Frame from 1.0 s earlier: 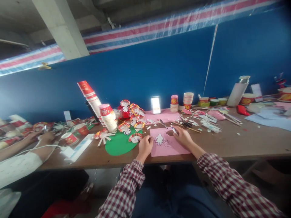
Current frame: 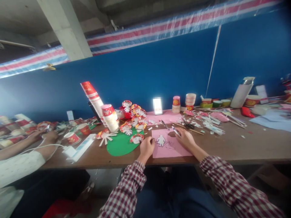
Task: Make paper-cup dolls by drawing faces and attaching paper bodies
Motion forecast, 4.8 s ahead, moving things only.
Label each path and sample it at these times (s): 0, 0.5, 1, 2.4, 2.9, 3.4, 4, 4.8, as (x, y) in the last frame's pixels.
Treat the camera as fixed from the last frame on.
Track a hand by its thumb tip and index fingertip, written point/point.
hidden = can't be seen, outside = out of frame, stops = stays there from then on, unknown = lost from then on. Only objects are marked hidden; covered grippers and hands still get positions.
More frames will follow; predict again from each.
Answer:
white marker with purple tip: (176, 132) (177, 131) (177, 131) (180, 132) (184, 130) (183, 131) (184, 131) (181, 127)
left hand: (153, 139)/(154, 141) (154, 139)/(154, 141) (154, 139)/(154, 141) (154, 139)/(154, 141) (154, 139)/(154, 141) (154, 140)/(154, 141) (154, 139)/(155, 141) (142, 128)/(142, 128)
right hand: (177, 134)/(174, 129) (178, 133)/(176, 129) (179, 133)/(177, 129) (181, 134)/(179, 130) (184, 132)/(183, 129) (184, 133)/(183, 130) (185, 133)/(184, 130) (178, 128)/(177, 126)

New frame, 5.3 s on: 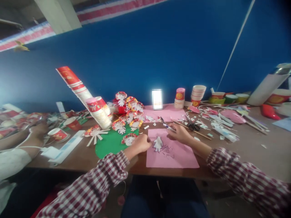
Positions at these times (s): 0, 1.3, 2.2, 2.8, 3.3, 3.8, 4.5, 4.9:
white marker with purple tip: (170, 128) (175, 125) (174, 127) (175, 127) (175, 123) (173, 122) (177, 124) (177, 130)
white paper doll body: (158, 144) (150, 118) stops
paper-cup doll head with red and yellow fringe: (135, 123) hidden (137, 123) (142, 122) (160, 139) stops
left hand: (154, 142)/(150, 146) (147, 114)/(145, 116) (135, 123)/(134, 124) (140, 120)/(139, 117) (157, 135)/(155, 132) (159, 146)/(160, 143) (161, 149)/(163, 146) (158, 148)/(161, 145)
right hand: (168, 130)/(167, 129) (173, 126)/(171, 125) (173, 128)/(171, 127) (173, 128)/(171, 126) (175, 126)/(172, 122) (175, 125)/(171, 125) (171, 124)/(170, 120) (169, 130)/(170, 131)

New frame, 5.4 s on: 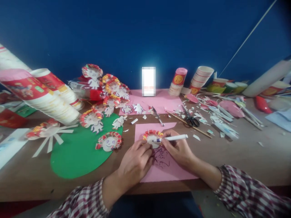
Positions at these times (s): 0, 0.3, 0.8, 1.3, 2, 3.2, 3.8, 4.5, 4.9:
white marker with purple tip: (172, 139) (171, 141) (177, 143) (181, 139) (171, 137) (167, 139) stops
right hand: (163, 139)/(163, 141) (163, 141)/(162, 141) (165, 140)/(164, 138) (172, 139)/(170, 137) (161, 139)/(161, 139) (159, 139)/(158, 138) stops

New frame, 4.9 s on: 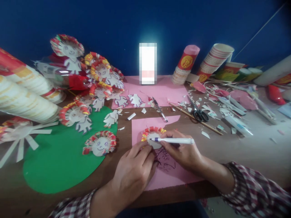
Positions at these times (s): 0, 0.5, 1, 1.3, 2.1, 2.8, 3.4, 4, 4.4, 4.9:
white marker with purple tip: (173, 140) (173, 141) (173, 141) (174, 140) (173, 140) (181, 133) stops
right hand: (163, 141)/(161, 139) (163, 142)/(161, 139) (163, 141)/(162, 140) (164, 141)/(163, 140) (163, 141)/(161, 139) (170, 135)/(170, 138) stops

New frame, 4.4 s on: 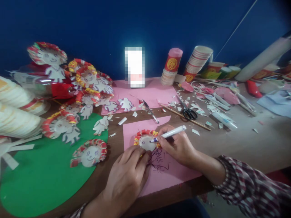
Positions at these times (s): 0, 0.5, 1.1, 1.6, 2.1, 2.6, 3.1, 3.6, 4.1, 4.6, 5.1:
white marker with purple tip: (169, 134) (170, 134) (169, 133) (172, 131) (171, 134) (171, 134) (172, 133) (165, 139) (164, 139) (167, 136) (172, 131)
right hand: (159, 137)/(160, 140) (161, 136)/(162, 139) (160, 136)/(161, 139) (162, 134)/(163, 135) (161, 138)/(161, 138) (161, 137)/(162, 140) (162, 136)/(163, 138) (155, 142)/(154, 141) (155, 142)/(154, 141) (157, 139)/(157, 138) (161, 135)/(162, 136)

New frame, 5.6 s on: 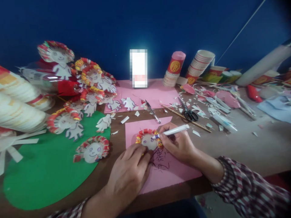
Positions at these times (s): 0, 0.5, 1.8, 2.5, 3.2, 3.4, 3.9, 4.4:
white marker with purple tip: (171, 132) (170, 132) (172, 131) (165, 136) (163, 137) (165, 136) stops
right hand: (161, 136)/(161, 135) (160, 136)/(160, 136) (163, 134)/(163, 136) (156, 138)/(155, 138) (155, 140)/(153, 139) (156, 138)/(155, 138) stops

